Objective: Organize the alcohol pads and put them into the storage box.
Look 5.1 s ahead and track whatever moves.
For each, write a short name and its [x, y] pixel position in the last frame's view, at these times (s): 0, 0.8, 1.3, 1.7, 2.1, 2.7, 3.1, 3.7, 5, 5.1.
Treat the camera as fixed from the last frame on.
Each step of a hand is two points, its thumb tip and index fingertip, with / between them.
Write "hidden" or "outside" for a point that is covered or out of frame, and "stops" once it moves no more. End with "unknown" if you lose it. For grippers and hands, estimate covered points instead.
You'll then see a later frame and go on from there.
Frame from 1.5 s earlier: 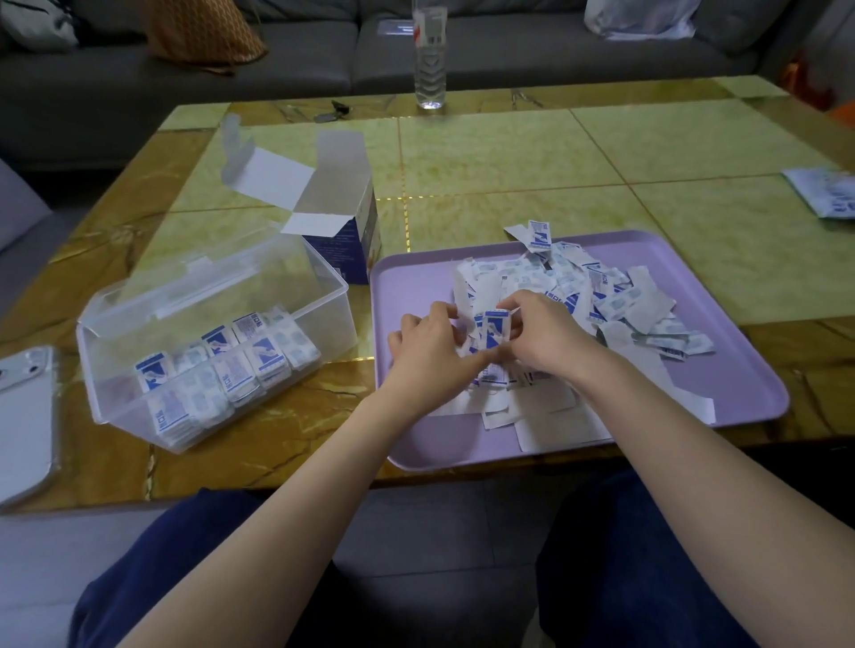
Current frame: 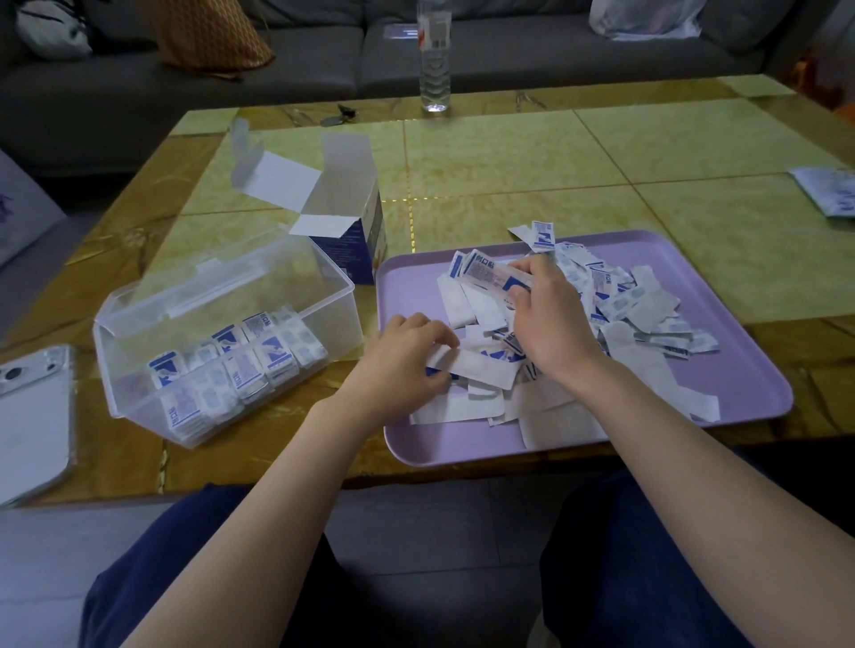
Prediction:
small stack of blue-and-white alcohol pads: [492, 275] [457, 320] [441, 328] [440, 329] [431, 312] [369, 330] [309, 310] [283, 250] [322, 328] [315, 330]
left hand: [450, 369]/[457, 337] [413, 320]/[430, 315] [424, 333]/[418, 317] [423, 334]/[422, 323] [413, 309]/[406, 319] [335, 309]/[334, 314] [276, 288]/[287, 280] [252, 325]/[264, 321] [242, 328]/[259, 324] [242, 328]/[259, 324]
right hand: [519, 282]/[511, 267] [483, 318]/[466, 307] [466, 334]/[433, 308] [460, 322]/[429, 320] [452, 305]/[444, 304] [411, 355]/[372, 334] [333, 322]/[328, 316] [277, 251]/[282, 251] [327, 345]/[320, 331] [315, 337]/[305, 331]

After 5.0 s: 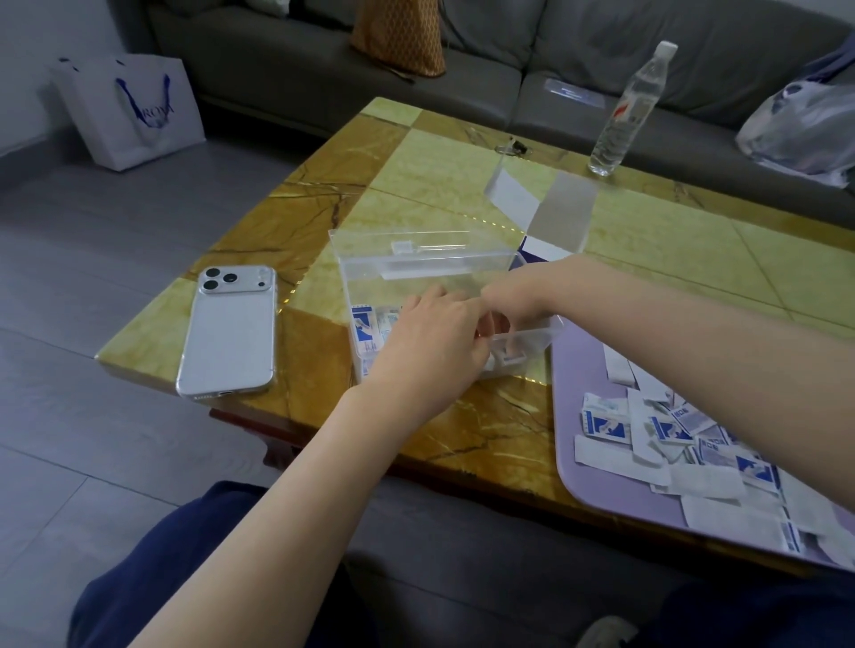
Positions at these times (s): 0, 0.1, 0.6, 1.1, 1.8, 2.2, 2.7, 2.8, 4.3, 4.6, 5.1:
small stack of blue-and-white alcohol pads: hidden hidden hidden hidden hidden [679, 413] [698, 345] [658, 352] [636, 366] [644, 383] [644, 381]
left hand: [486, 320]/[492, 321] [486, 320]/[492, 321] [547, 344]/[558, 311] [639, 470]/[624, 378] [631, 451]/[594, 420] [618, 400]/[595, 397] [606, 350]/[591, 359] [606, 354]/[594, 367] [619, 339]/[603, 348] [645, 387]/[621, 396] [628, 376]/[619, 372]
right hand: [505, 356]/[507, 342] [499, 345]/[504, 338] [603, 281]/[597, 262] [656, 436]/[648, 369] [666, 409]/[655, 377] [687, 449]/[701, 420] [713, 349]/[704, 357] [694, 353]/[676, 354] [653, 402]/[652, 365] [642, 393]/[652, 347] [627, 401]/[643, 358]

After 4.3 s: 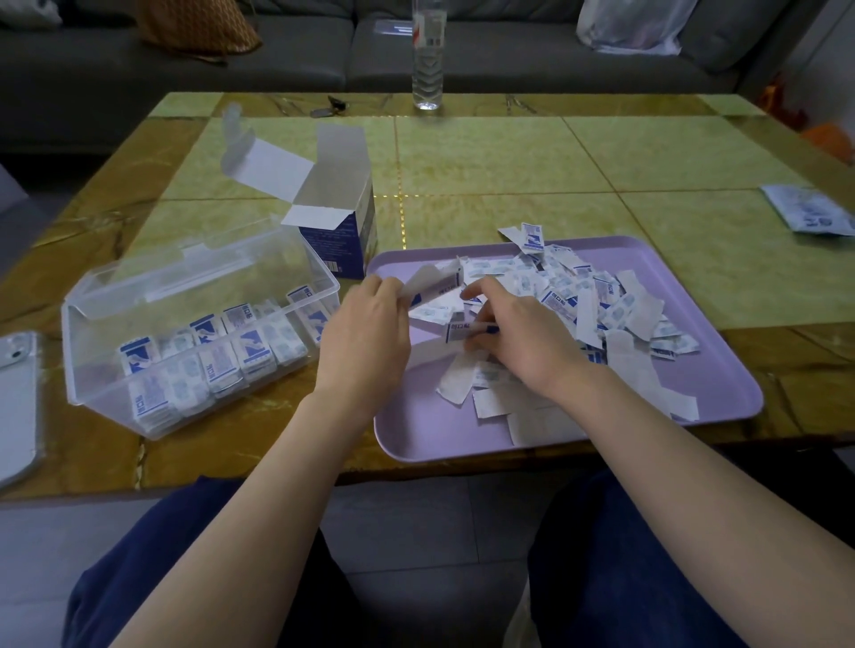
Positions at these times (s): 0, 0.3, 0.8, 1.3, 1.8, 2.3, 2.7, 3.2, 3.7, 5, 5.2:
small stack of blue-and-white alcohol pads: [441, 305] [453, 319] [456, 317] [445, 334] [447, 333] [450, 335] [438, 337] [439, 332] [443, 326] [379, 328] [353, 334]
left hand: [402, 286]/[399, 299] [447, 324]/[435, 340] [432, 318]/[429, 316] [436, 339]/[420, 327] [425, 334]/[423, 325] [417, 337]/[423, 322] [421, 337]/[421, 321] [410, 341]/[423, 332] [414, 341]/[420, 331] [361, 314]/[365, 315] [329, 315]/[336, 321]
right hand: [475, 332]/[463, 297] [461, 328]/[453, 279] [451, 340]/[453, 293] [467, 345]/[435, 293] [456, 324]/[446, 323] [480, 322]/[453, 320] [453, 356]/[425, 312] [470, 334]/[451, 290] [461, 325]/[440, 315] [404, 335]/[396, 317] [386, 373]/[352, 316]

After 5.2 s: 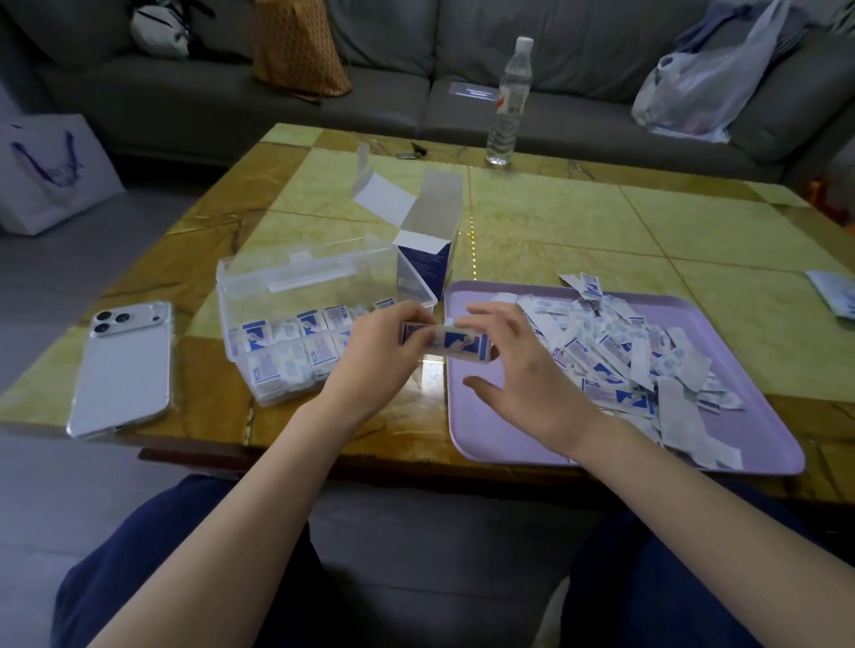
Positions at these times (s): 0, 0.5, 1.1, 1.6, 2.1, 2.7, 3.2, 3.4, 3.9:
small stack of blue-and-white alcohol pads: [446, 342] [408, 302] [386, 259] [391, 320] [392, 324] [398, 320] stops
left hand: [432, 322]/[439, 328] [381, 287]/[388, 266] [345, 317]/[355, 308] [344, 321]/[354, 315] [344, 318]/[354, 312] [348, 315]/[354, 312] [454, 352]/[466, 337] [473, 365]/[476, 344] [512, 330]/[511, 308]
right hand: [469, 380]/[453, 326] [434, 318]/[432, 316] [393, 254]/[392, 256] [397, 304]/[399, 315] [389, 299]/[382, 316] [360, 268]/[360, 279] [537, 313]/[566, 302] [510, 315]/[538, 300] [559, 299]/[560, 284]

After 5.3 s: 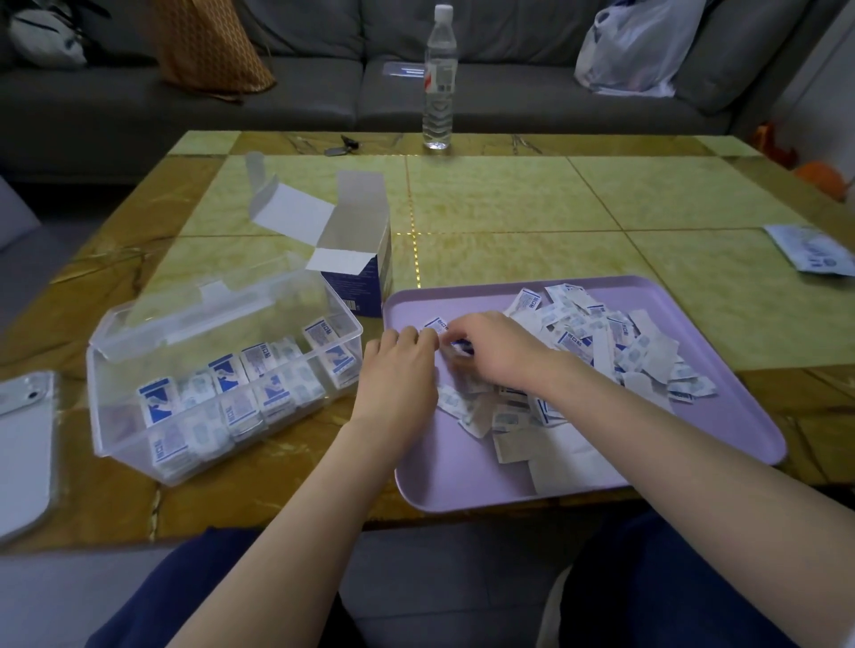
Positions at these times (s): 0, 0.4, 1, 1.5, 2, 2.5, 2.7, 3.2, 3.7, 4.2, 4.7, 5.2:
small stack of white patterned alcohol pads: [454, 346] [463, 359] [460, 365] [463, 330] [455, 350] [457, 352] [457, 354] [455, 353] [452, 359] [459, 356] [467, 357] [463, 364]
left hand: [425, 350]/[433, 329] [446, 366]/[453, 325] [453, 364]/[441, 346] [446, 330]/[436, 336] [439, 352]/[441, 329] [449, 350]/[443, 338] [440, 356]/[438, 344] [439, 351]/[430, 358] [423, 372]/[429, 344] [427, 368]/[433, 357] [425, 372]/[436, 354] [423, 373]/[435, 352]
right hand: [454, 355]/[453, 363] [458, 373]/[460, 338] [452, 394]/[452, 356] [463, 333]/[458, 319] [477, 357]/[450, 328] [493, 352]/[453, 324] [480, 363]/[438, 333] [487, 355]/[472, 323] [463, 371]/[436, 351] [487, 364]/[452, 328] [507, 352]/[472, 319] [493, 347]/[466, 320]

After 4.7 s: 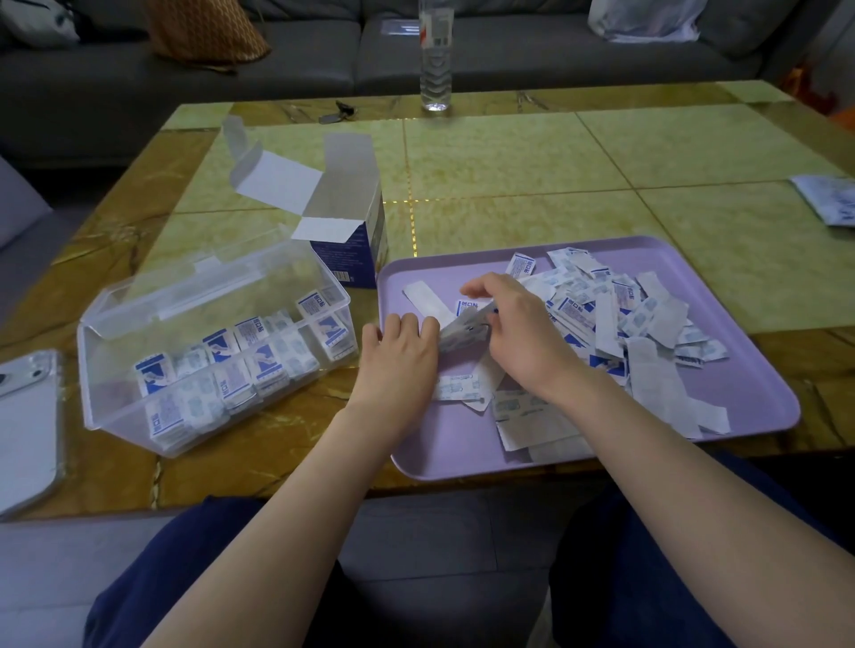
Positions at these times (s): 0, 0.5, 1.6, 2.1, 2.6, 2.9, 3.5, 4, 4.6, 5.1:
small stack of white patterned alcohol pads: [462, 326] [459, 333] [453, 326] [453, 331] [454, 332] [435, 317] [377, 329] [217, 318] [176, 373] [169, 384]
left hand: [419, 342]/[430, 323] [417, 344]/[429, 321] [415, 343]/[430, 317] [427, 336]/[433, 325] [426, 337]/[438, 327] [392, 326]/[413, 309] [357, 307]/[351, 308] [163, 292]/[156, 265] [81, 371]/[83, 342] [78, 370]/[72, 328]
right hand: [504, 320]/[467, 287] [489, 315]/[461, 288] [486, 342]/[444, 308] [473, 326]/[451, 312] [474, 325]/[449, 326] [453, 320]/[437, 307] [394, 329]/[382, 315] [224, 313]/[224, 315] [167, 367]/[199, 364] [158, 382]/[182, 381]

